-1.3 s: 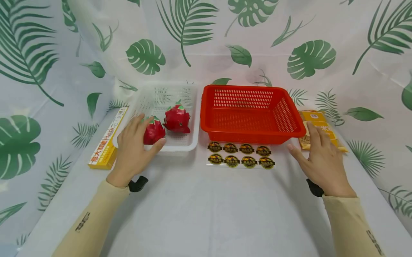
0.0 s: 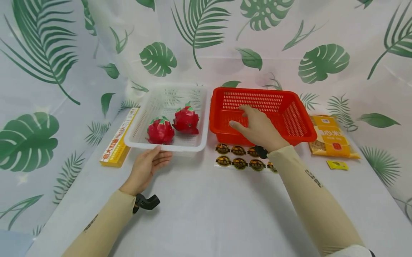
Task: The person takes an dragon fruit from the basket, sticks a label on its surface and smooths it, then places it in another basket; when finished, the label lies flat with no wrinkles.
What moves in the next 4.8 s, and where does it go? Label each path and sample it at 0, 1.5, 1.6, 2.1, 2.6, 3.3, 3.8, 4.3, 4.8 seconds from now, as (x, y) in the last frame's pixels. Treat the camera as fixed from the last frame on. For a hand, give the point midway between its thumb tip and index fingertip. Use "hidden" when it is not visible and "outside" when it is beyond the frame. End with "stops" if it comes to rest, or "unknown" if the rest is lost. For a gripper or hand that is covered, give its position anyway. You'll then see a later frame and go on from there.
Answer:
red dragon fruit with green tips: (186, 121) (180, 123) (180, 123) (182, 124) (183, 120) (189, 116) (205, 128) (228, 155) (241, 186)
right hand: (242, 116) (186, 114) (186, 114) (186, 114) (187, 112) (194, 113) (214, 125) (238, 153) (251, 183)

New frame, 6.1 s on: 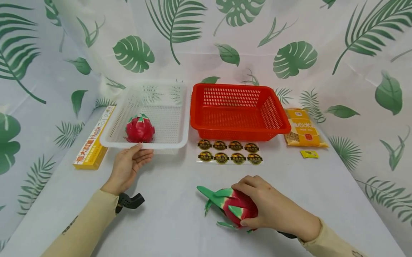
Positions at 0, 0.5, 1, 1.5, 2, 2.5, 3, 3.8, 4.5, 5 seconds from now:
sheet of gold and black labels: (229, 151) (229, 151) (229, 151) (229, 151) (232, 151) (233, 153) (238, 158) (239, 157) (235, 156) (235, 157)
round gold and black label: (205, 144) (205, 144) (205, 144) (205, 144) (205, 144) (208, 146) (214, 152) (216, 150) (221, 150) (233, 152)
left hand: (152, 145) (162, 149) (198, 161) (209, 144) (208, 145) (210, 147) (214, 153) (216, 150) (212, 145) (211, 146)
right hand: (241, 206) (244, 195) (252, 187) (257, 179) (257, 178) (254, 170) (237, 151) (227, 148) (233, 146) (246, 150)

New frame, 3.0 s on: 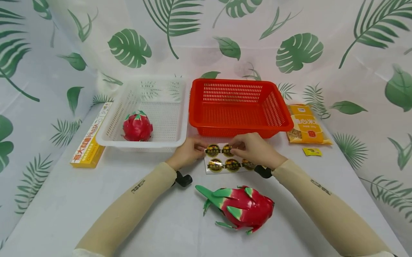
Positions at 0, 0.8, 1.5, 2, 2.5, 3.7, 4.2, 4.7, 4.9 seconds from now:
round gold and black label: (213, 150) (215, 148) (220, 149) (233, 151) (240, 164) (261, 207) stops
left hand: (213, 151) (216, 148) (212, 144) (211, 144) (237, 160) (253, 207) (250, 208) (253, 212) (253, 207)
right hand: (237, 150) (227, 146) (233, 145) (246, 149) (253, 158) (275, 208) (276, 211) stops

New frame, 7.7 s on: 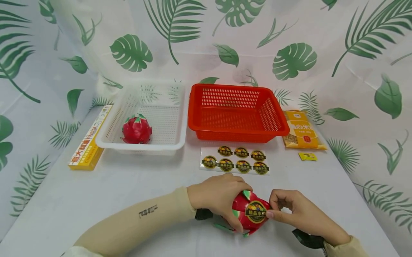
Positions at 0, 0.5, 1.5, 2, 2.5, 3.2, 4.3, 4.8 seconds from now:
red dragon fruit with green tips: (245, 211) (245, 210) (238, 177) (236, 132) (233, 103) (234, 104) (233, 105) (227, 106)
round gold and black label: (256, 212) (256, 210) (246, 176) (246, 127) (244, 98) (242, 102) (238, 101) (237, 100)
left hand: (254, 211) (255, 209) (246, 176) (247, 132) (245, 102) (244, 103) (239, 102) (245, 94)
right hand: (276, 210) (279, 190) (283, 139) (276, 132) (274, 132) (274, 131) (274, 131) (270, 134)

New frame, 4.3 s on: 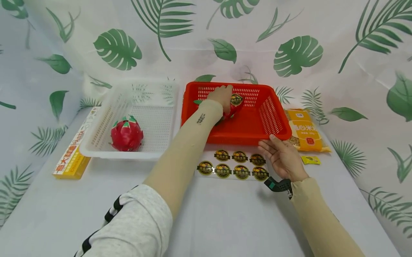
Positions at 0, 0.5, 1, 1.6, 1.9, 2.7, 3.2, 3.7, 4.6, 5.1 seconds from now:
red dragon fruit with green tips: (231, 106) (223, 107) stops
red dragon fruit with green tips: (127, 134) (127, 134) (127, 134) (127, 134) (127, 134) (127, 134) (124, 135) (125, 136) (129, 135) (135, 131)
left hand: (238, 101) (243, 93) (243, 106) (186, 164) (159, 159) (149, 154) stops
right hand: (275, 134) (271, 138) (263, 141) (225, 135) (193, 130) (149, 121) (134, 126) (132, 126) (133, 131) (138, 126)

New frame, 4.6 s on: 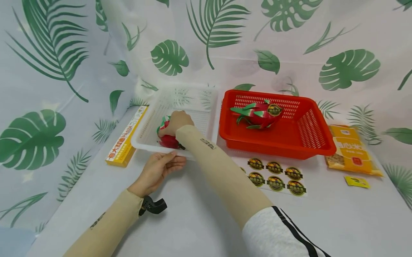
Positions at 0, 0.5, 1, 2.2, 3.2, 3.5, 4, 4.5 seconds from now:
red dragon fruit with green tips: (171, 134) (177, 131) (185, 129) (228, 157) (257, 218) (262, 223) (262, 227) (262, 228)
left hand: (188, 154) (187, 155) (188, 155) (187, 155) (187, 154) (187, 154) (189, 154) (204, 161)
right hand: (174, 130) (180, 127) (191, 123) (237, 152) (266, 212) (273, 221) (272, 225) (272, 221)

